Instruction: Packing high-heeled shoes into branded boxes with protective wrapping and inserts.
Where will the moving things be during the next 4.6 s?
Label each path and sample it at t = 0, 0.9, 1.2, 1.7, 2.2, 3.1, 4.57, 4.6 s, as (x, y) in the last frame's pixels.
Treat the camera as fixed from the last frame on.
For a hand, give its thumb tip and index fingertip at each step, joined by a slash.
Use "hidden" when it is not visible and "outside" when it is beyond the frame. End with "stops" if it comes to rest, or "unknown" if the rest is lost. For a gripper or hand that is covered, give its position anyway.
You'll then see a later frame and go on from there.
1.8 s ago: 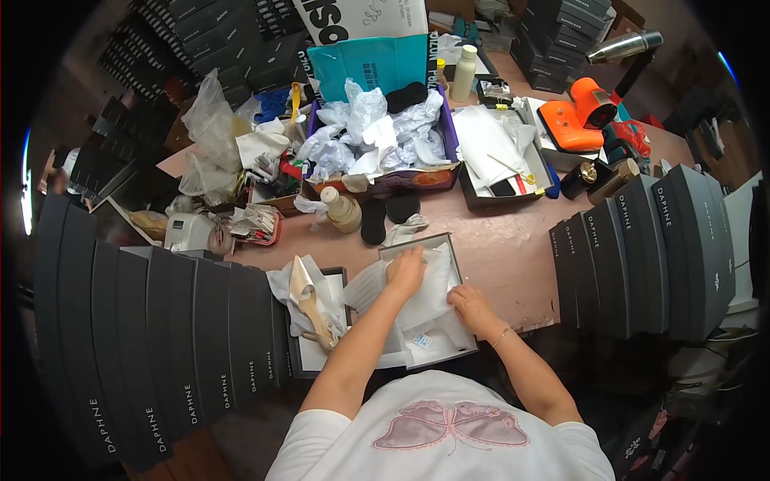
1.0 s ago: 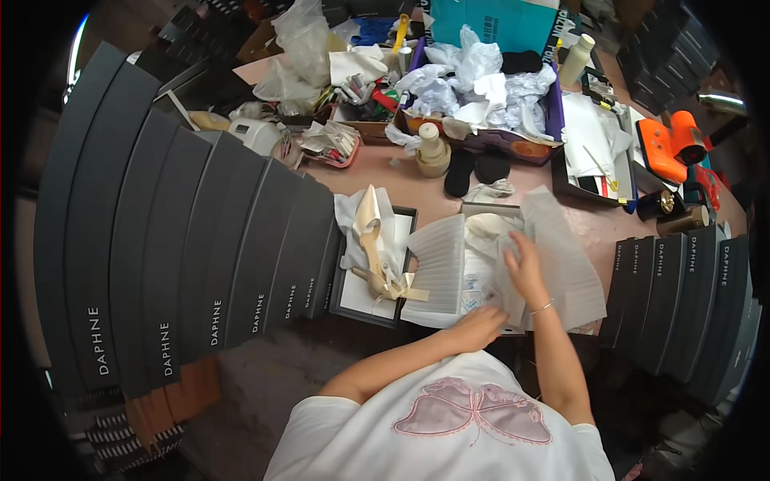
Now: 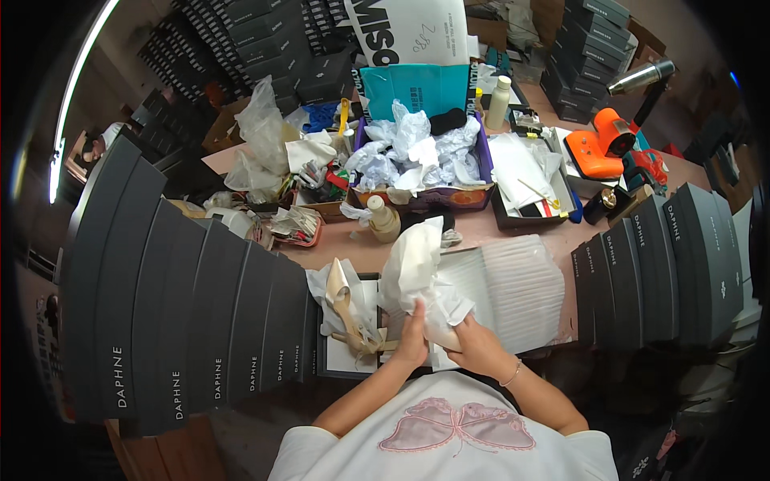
cream satin high-heeled shoe: (416, 267) (495, 277) (433, 333) (430, 340) (416, 336) (427, 349) (429, 367) (431, 367)
white translucent shoe bag: (421, 283) (454, 306) (439, 287) stops
crumpled white paper stuffing: hidden (512, 300) (447, 313) (426, 321) (437, 306) (462, 299) stops
left hand: (405, 294)/(421, 285) (438, 286)/(463, 300) (418, 321)/(450, 333) (429, 341)/(429, 329) (405, 329)/(422, 325) (412, 333)/(432, 329) (399, 295)/(410, 294) (401, 289)/(410, 286)
right hand: (454, 351)/(448, 319) (517, 327)/(518, 300) (477, 318)/(467, 296) (428, 329)/(433, 316) (435, 314)/(437, 296) (429, 332)/(429, 325) (392, 324)/(396, 314) (390, 332)/(392, 308)

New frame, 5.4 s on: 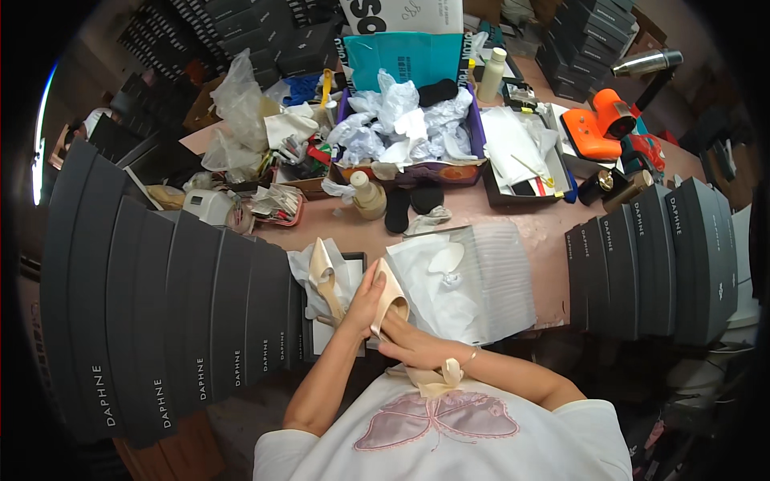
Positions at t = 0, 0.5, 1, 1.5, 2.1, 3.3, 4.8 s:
cream satin high-heeled shoe: (390, 315) (399, 327) (410, 318) (410, 323) (422, 321) (420, 321) (412, 328)
white oval toe insert: (446, 259) (446, 259) (454, 247) (447, 268) (434, 303) (418, 300) hidden
left hand: (386, 277)/(384, 265) (384, 282)/(391, 272) (404, 306)/(419, 305) (402, 307)/(419, 309) (396, 294)/(425, 289) (411, 306)/(431, 309) (395, 311)/(418, 314)
right hand: (380, 349)/(370, 315) (405, 335)/(392, 334) (454, 250)/(454, 248) (453, 251)/(453, 249) (447, 319)/(443, 306) (432, 328)/(433, 313) (449, 279)/(438, 271)

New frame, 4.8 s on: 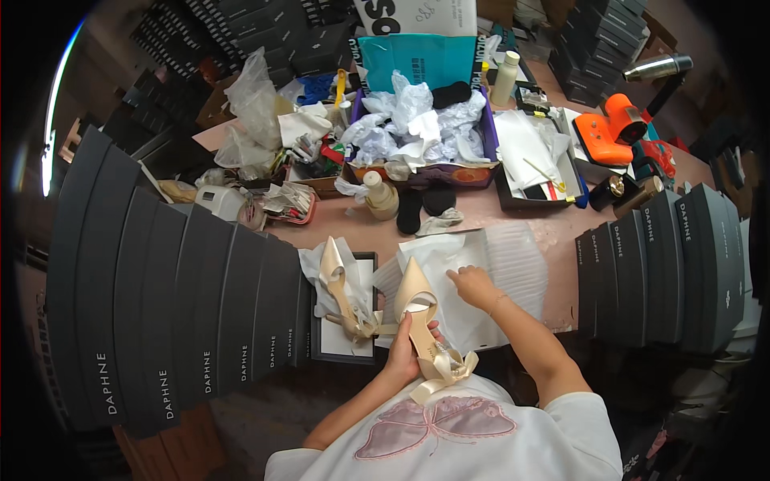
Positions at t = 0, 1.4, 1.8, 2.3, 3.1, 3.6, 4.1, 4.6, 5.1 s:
cream satin high-heeled shoe: (421, 329) (441, 324) (442, 323) (466, 307) (469, 263) (469, 288) (428, 291) (396, 303) (401, 309)
cream satin high-heeled shoe: (339, 295) (339, 295) (339, 295) (339, 295) (377, 282) (412, 299) (338, 326) stops
crumpled white paper stuffing: (456, 279) (446, 296) (443, 295) hidden hidden hidden hidden hidden hidden
left hand: (405, 312)/(428, 315) (427, 304)/(454, 321) (427, 308)/(452, 318) (449, 301)/(464, 301) (379, 316)/(387, 296) (412, 327)/(419, 319) (406, 320)/(392, 279) (421, 302)/(411, 286) (424, 312)/(417, 302)
right hand: (460, 281)/(449, 272) (442, 304)/(450, 261) (441, 292)/(448, 266) (467, 325)/(458, 307) (460, 299)/(458, 299) (449, 325)/(443, 321) (433, 330)/(433, 331) (449, 331)/(452, 323) (437, 345)/(457, 338)

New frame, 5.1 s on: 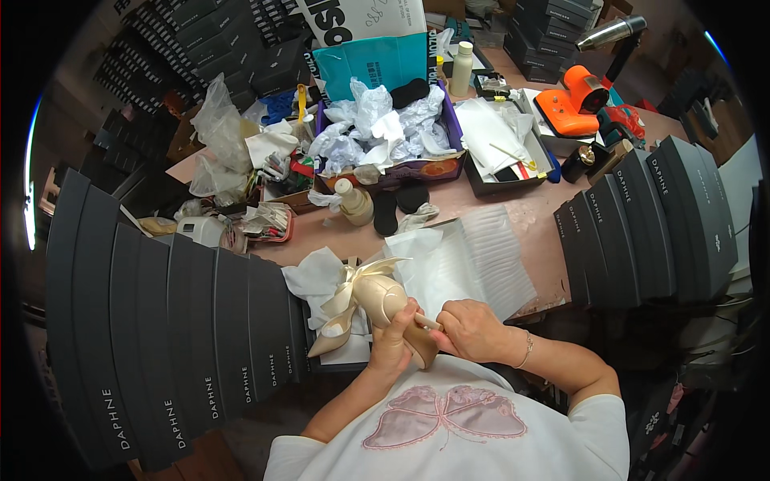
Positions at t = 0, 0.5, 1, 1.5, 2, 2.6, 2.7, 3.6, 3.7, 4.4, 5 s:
cream satin high-heeled shoe: (389, 307) (368, 299) (372, 293) (392, 301) (416, 295) (491, 268) (493, 272) (503, 344) (505, 345) (515, 317) (517, 351)
crumpled white paper stuffing: hidden hidden (422, 264) (442, 286) hidden hidden hidden hidden hidden hidden hidden
left hand: (411, 306)/(403, 297) (387, 320)/(374, 264) (395, 326)/(398, 274) (407, 333)/(419, 293) (410, 330)/(424, 285) (435, 330)/(426, 290) (433, 321)/(433, 291) (411, 320)/(440, 320) (411, 319)/(440, 322) (441, 342)/(455, 315) (433, 349)/(455, 334)
right hand: (430, 336)/(448, 327) (413, 343)/(417, 327) (444, 330)/(416, 372) (419, 363)/(424, 378) (451, 324)/(454, 272) (469, 281)/(462, 248) (468, 287)/(463, 253) (452, 351)/(469, 328) (451, 351)/(468, 328) (474, 335)/(471, 298) (456, 353)/(482, 329)

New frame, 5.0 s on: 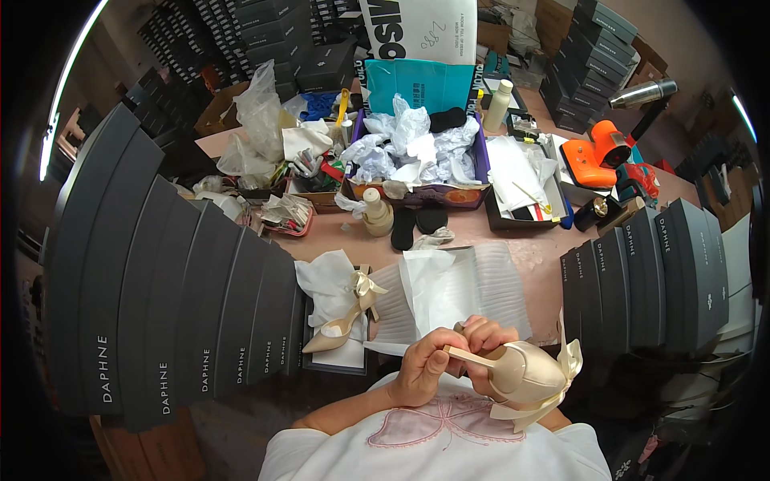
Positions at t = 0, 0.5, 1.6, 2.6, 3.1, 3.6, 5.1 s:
cream satin high-heeled shoe: (515, 370) (499, 299) (439, 312) (397, 329) (426, 330) (536, 328) (460, 281)
white translucent shoe bag: (437, 289) (437, 289) (437, 289) (437, 289) (437, 289) (478, 226) (456, 291)
left hand: (439, 358)/(460, 348) (449, 332)/(428, 276) (414, 337)/(420, 311) (360, 344)/(382, 282) (382, 297)/(386, 284) (471, 264)/(466, 272) (438, 355)/(457, 334)
right hand: (459, 365)/(487, 346) (489, 317)/(465, 281) (506, 302)/(480, 290) (476, 367)/(458, 338) (425, 392)/(431, 341) (554, 378)/(517, 347) (431, 333)/(429, 311)

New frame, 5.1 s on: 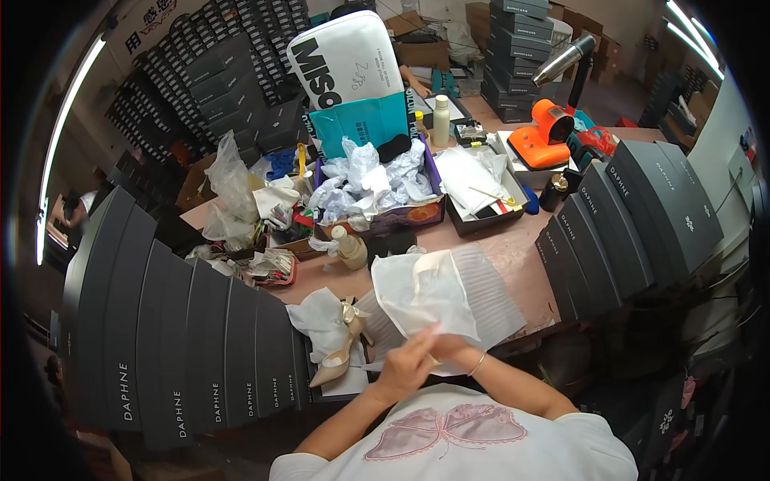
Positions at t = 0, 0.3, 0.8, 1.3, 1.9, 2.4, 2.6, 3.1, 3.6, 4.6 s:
cream satin high-heeled shoe: (431, 289) (416, 325) (379, 361) hidden hidden hidden hidden hidden hidden hidden
cream satin high-heeled shoe: (344, 349) (344, 349) (344, 349) (344, 349) (344, 349) (344, 349) (344, 349) (344, 349) (344, 349) (379, 355)
white translucent shoe bag: (423, 297) (423, 330) (385, 354) (482, 301) (428, 311) (416, 321) (414, 322) (433, 330) hidden hidden
white ribbed foam wrapping sheet: (488, 297) (488, 297) (488, 297) (488, 297) (475, 291) (458, 298) (455, 298) (433, 318) (451, 310) (457, 295)
left hand: (422, 359)/(432, 334) (399, 333)/(399, 303) (333, 348)/(363, 343) (484, 361)/(475, 325) (422, 355)/(408, 371) (375, 344)/(381, 340) (387, 354)/(391, 348) (415, 384)/(402, 366) (374, 334)/(361, 317) (336, 343)/(330, 331)
right hand: (415, 342)/(411, 324) (449, 339)/(450, 285) (396, 329)/(384, 332) (495, 301)/(487, 293) (432, 332)/(432, 330) (424, 346)/(431, 336) (418, 352)/(425, 340) (428, 294)/(426, 288) (438, 342)/(437, 322) (420, 325)/(414, 312)

